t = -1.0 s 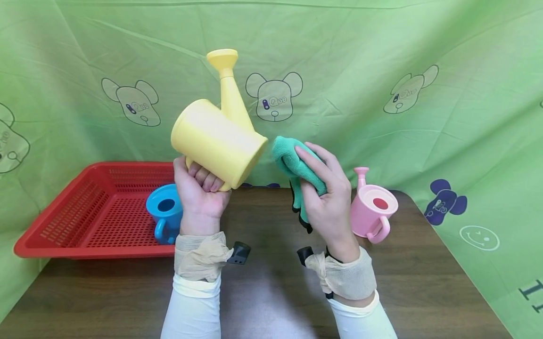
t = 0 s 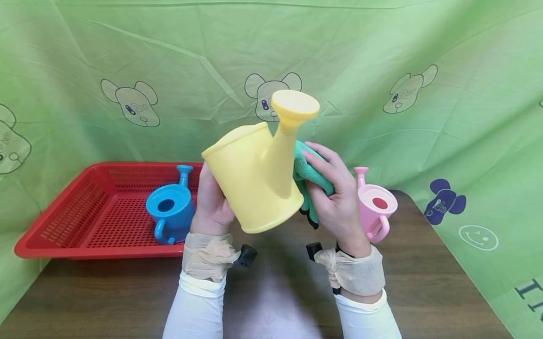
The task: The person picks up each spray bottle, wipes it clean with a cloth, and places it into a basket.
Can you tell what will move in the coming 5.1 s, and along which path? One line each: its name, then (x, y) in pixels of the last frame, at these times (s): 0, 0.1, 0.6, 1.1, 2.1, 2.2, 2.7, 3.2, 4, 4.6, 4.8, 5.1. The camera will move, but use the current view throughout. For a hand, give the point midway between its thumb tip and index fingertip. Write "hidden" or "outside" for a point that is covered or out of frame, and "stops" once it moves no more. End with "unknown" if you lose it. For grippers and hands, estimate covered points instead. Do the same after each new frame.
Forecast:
yellow watering can: (254, 177) (260, 181) (279, 200) (278, 194) (237, 164) (234, 161) (187, 143) (113, 170) (132, 212) stops
green cloth: (309, 170) (315, 172) (311, 158) (312, 161) (297, 185) (294, 185) (278, 186) (274, 187) (272, 187) (275, 187) (277, 186) (287, 178)
left hand: (228, 150) (234, 152) (255, 162) (245, 166) (203, 158) (200, 159) (143, 168) (78, 179) (117, 211) (121, 226) (127, 223) (223, 221)
right hand: (311, 162) (313, 162) (312, 160) (302, 173) (297, 188) (297, 188) (299, 188) (294, 189) (292, 189) (295, 189) (298, 187) (308, 180)

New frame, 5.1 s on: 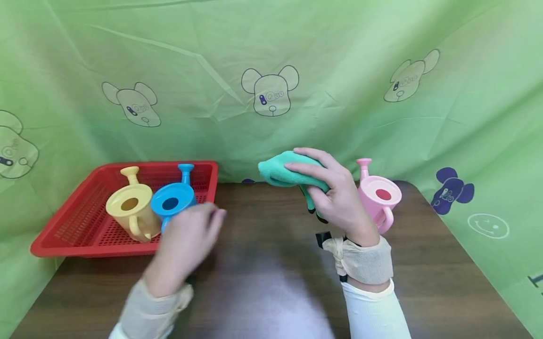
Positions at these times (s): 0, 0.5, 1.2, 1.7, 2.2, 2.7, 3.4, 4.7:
green cloth: (285, 171) (329, 158) (357, 153) (355, 153) (355, 153) (351, 155) (340, 154) (303, 162)
pink watering can: (379, 202) (379, 202) hidden hidden (375, 226) (334, 200) (277, 172) (270, 172)
left hand: (225, 217) (351, 229) (389, 235) (397, 233) (370, 213) (322, 190) (253, 167) (244, 170)
right hand: (307, 173) (347, 159) (372, 156) (372, 155) (372, 154) (367, 155) (354, 152) (315, 160)

